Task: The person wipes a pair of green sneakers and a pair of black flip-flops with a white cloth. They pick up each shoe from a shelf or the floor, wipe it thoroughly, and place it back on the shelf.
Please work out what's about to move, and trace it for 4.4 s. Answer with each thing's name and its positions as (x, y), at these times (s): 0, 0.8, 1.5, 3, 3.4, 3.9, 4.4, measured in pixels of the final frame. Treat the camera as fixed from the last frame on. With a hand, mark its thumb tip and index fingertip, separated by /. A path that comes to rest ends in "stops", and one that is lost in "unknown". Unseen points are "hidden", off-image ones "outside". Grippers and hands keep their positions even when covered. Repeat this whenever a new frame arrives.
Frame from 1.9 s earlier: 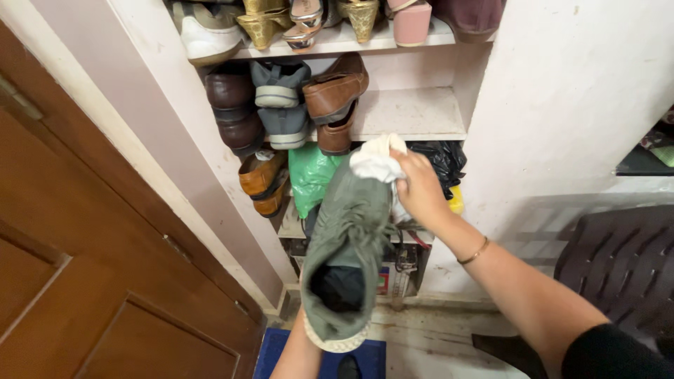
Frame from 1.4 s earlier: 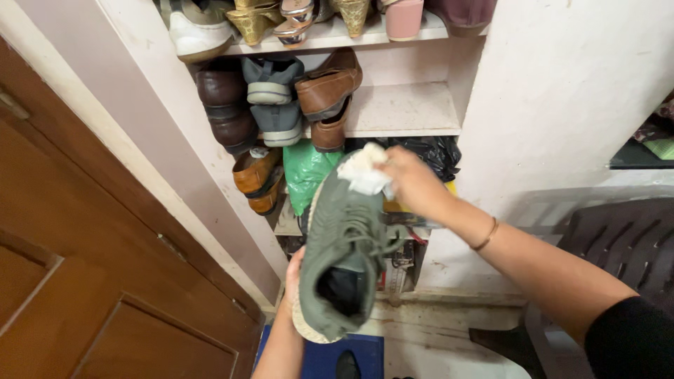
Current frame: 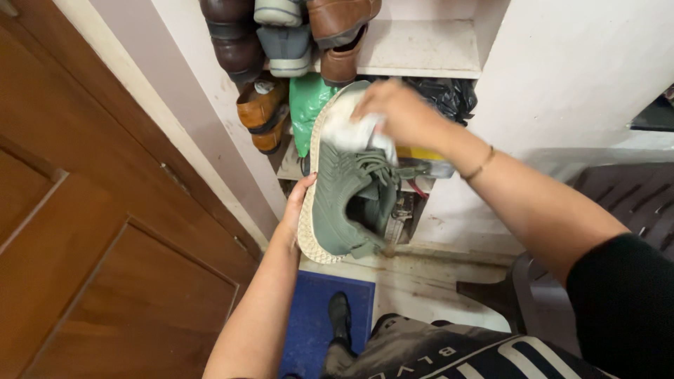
green sneaker: (350, 179) (354, 175) (362, 188) (331, 134) (347, 146) (408, 104) (408, 43)
white cloth: (353, 124) (362, 128) (341, 155) (386, 191) (381, 208) (432, 118) (411, 37)
left hand: (313, 176)/(336, 179) (315, 176)/(341, 180) (330, 181)/(354, 187) (295, 143)/(327, 133) (314, 161)/(351, 158) (364, 115)/(399, 117) (391, 79)/(390, 80)
right hand: (375, 139)/(357, 125) (380, 126)/(361, 119) (364, 152)/(343, 145) (395, 194)/(401, 151) (409, 220)/(385, 203) (441, 145)/(432, 124) (425, 54)/(417, 39)

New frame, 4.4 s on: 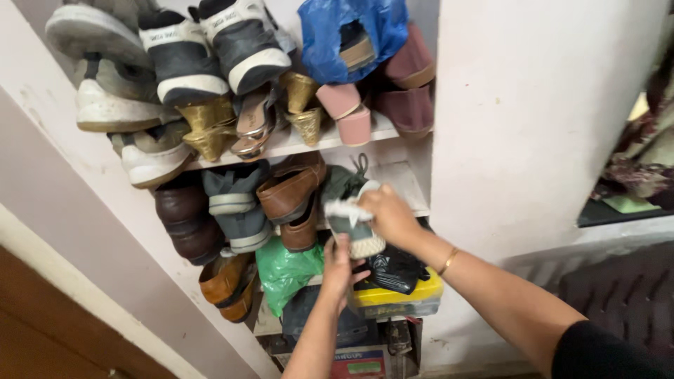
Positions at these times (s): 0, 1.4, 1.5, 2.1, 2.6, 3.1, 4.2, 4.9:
white cloth: (351, 208) (373, 233) (389, 221) (381, 224) (371, 228) (371, 233) outside outside
left hand: (344, 239)/(345, 235) (350, 211)/(344, 193) (348, 210)/(343, 194) (308, 223)/(280, 209) (310, 209)/(276, 192) (306, 202)/(256, 184) outside outside
right hand: (366, 219)/(356, 209) (388, 239)/(381, 232) (398, 219)/(392, 211) (368, 236)/(387, 207) (347, 246)/(374, 211) (349, 244)/(375, 207) outside outside

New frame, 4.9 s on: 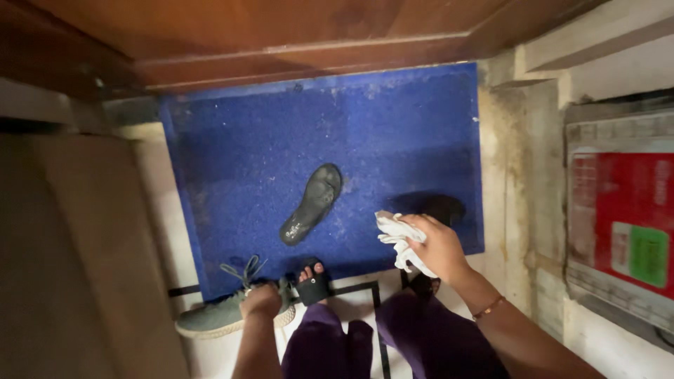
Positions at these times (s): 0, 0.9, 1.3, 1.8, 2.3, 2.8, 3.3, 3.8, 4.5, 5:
green sneaker: (230, 314) (234, 326) (284, 280) outside hidden hidden hidden hidden hidden hidden
white cloth: (403, 242) (424, 234) (471, 267) outside outside outside hidden hidden hidden hidden
left hand: (277, 284)/(272, 285) (286, 300)/(279, 300) (321, 306)/(299, 283) (618, 369)/(633, 333) unknown
right hand: (408, 235)/(405, 214) (431, 230)/(427, 209) (484, 259)/(482, 231) outside outside outside unknown

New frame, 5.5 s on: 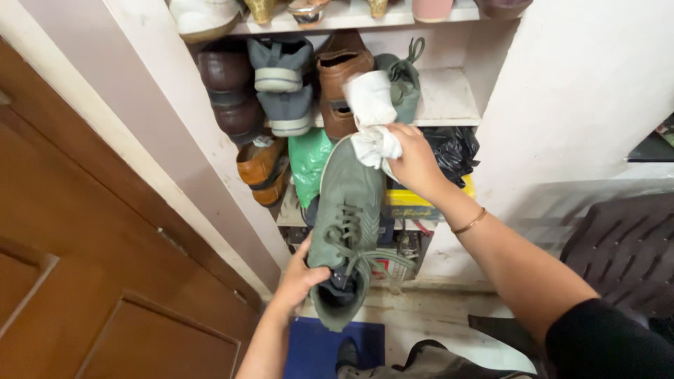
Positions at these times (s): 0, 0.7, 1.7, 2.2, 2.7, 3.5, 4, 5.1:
green sneaker: (348, 226) (294, 252) (347, 266) (347, 269) (330, 257) (330, 221) (342, 225) (336, 227)
white cloth: (373, 124) (339, 231) (381, 219) (363, 242) (354, 236) (338, 184) (347, 154) (369, 178)
left hand: (328, 273)/(320, 232) (284, 295)/(281, 265) (321, 290)/(328, 268) (324, 301)/(328, 271) (311, 287)/(312, 260) (314, 256)/(315, 230) (322, 265)/(321, 229) (314, 269)/(316, 237)
right hand: (378, 165)/(369, 142) (343, 262)/(334, 237) (395, 204)/(388, 180) (382, 243)/(365, 227) (369, 244)/(352, 228) (359, 194)/(338, 181) (357, 176)/(338, 166) (385, 199)/(375, 176)

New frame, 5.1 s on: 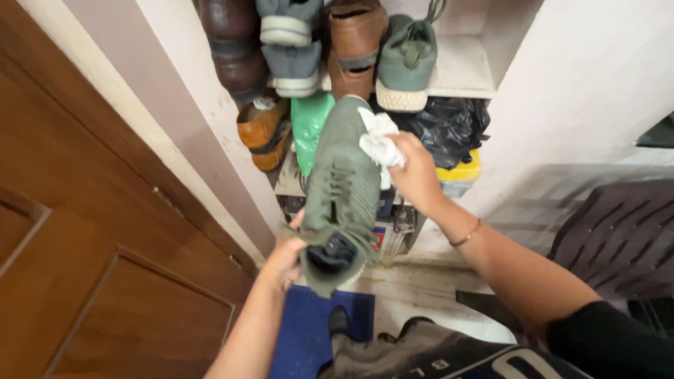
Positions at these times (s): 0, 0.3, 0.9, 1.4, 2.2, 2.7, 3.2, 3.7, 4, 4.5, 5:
green sneaker: (341, 195) (330, 195) (324, 202) (306, 220) (312, 235) (309, 196) (325, 176) (309, 171) (315, 178) (335, 195) (341, 195)
white cloth: (380, 144) (361, 201) (371, 145) (338, 184) (316, 180) (341, 177) (362, 174) (354, 246) (365, 151) (373, 102) (354, 161)
left hand: (316, 236)/(319, 204) (307, 234)/(312, 204) (300, 240)/(305, 211) (284, 257)/(289, 229) (289, 274)/(293, 241) (284, 235)/(295, 212) (299, 212)/(312, 205) (286, 202)/(295, 201) (286, 209)/(298, 191) (307, 223)/(310, 200) (312, 228)/(319, 196)
right hand: (395, 168)/(387, 142) (383, 209)/(367, 191) (380, 170)/(380, 139) (348, 201)/(340, 179) (332, 200)/(320, 181) (362, 202)/(354, 172) (373, 194)/(370, 166) (371, 255)/(363, 248) (387, 182)/(377, 159) (391, 153)/(385, 126) (386, 171)/(362, 152)

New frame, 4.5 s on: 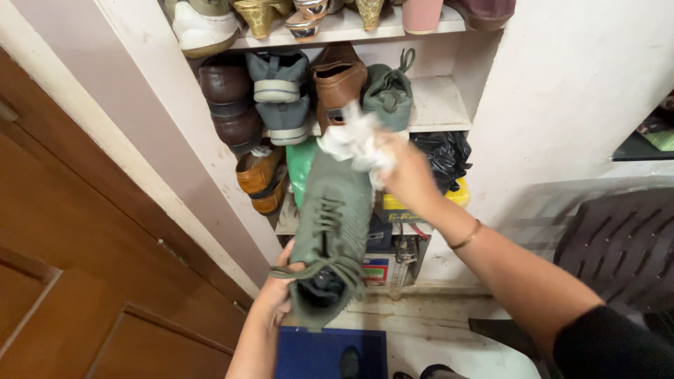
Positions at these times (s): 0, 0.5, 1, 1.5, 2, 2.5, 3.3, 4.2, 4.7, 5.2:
green sneaker: (332, 232) (337, 231) (325, 208) (341, 224) (346, 235) (350, 224) (343, 231) (344, 214) (350, 232) (382, 230)
white cloth: (358, 143) (345, 198) (339, 197) (393, 237) (363, 151) (324, 222) (346, 198) (354, 230) (375, 216) (397, 183)
left hand: (306, 262)/(308, 239) (311, 267)/(316, 234) (309, 239)/(307, 216) (326, 261)/(315, 215) (333, 266)/(316, 217) (335, 253)/(326, 219) (323, 266)/(318, 227) (321, 253)/(324, 222) (326, 263)/(328, 226) (347, 264)/(355, 230)
right hand: (380, 188)/(371, 164) (377, 206)/(351, 190) (378, 221)/(368, 203) (390, 220)/(372, 229) (388, 174)/(362, 169) (359, 221)/(338, 213) (376, 198)/(359, 181) (379, 241)/(365, 226) (391, 218)/(379, 202) (432, 192)/(419, 179)

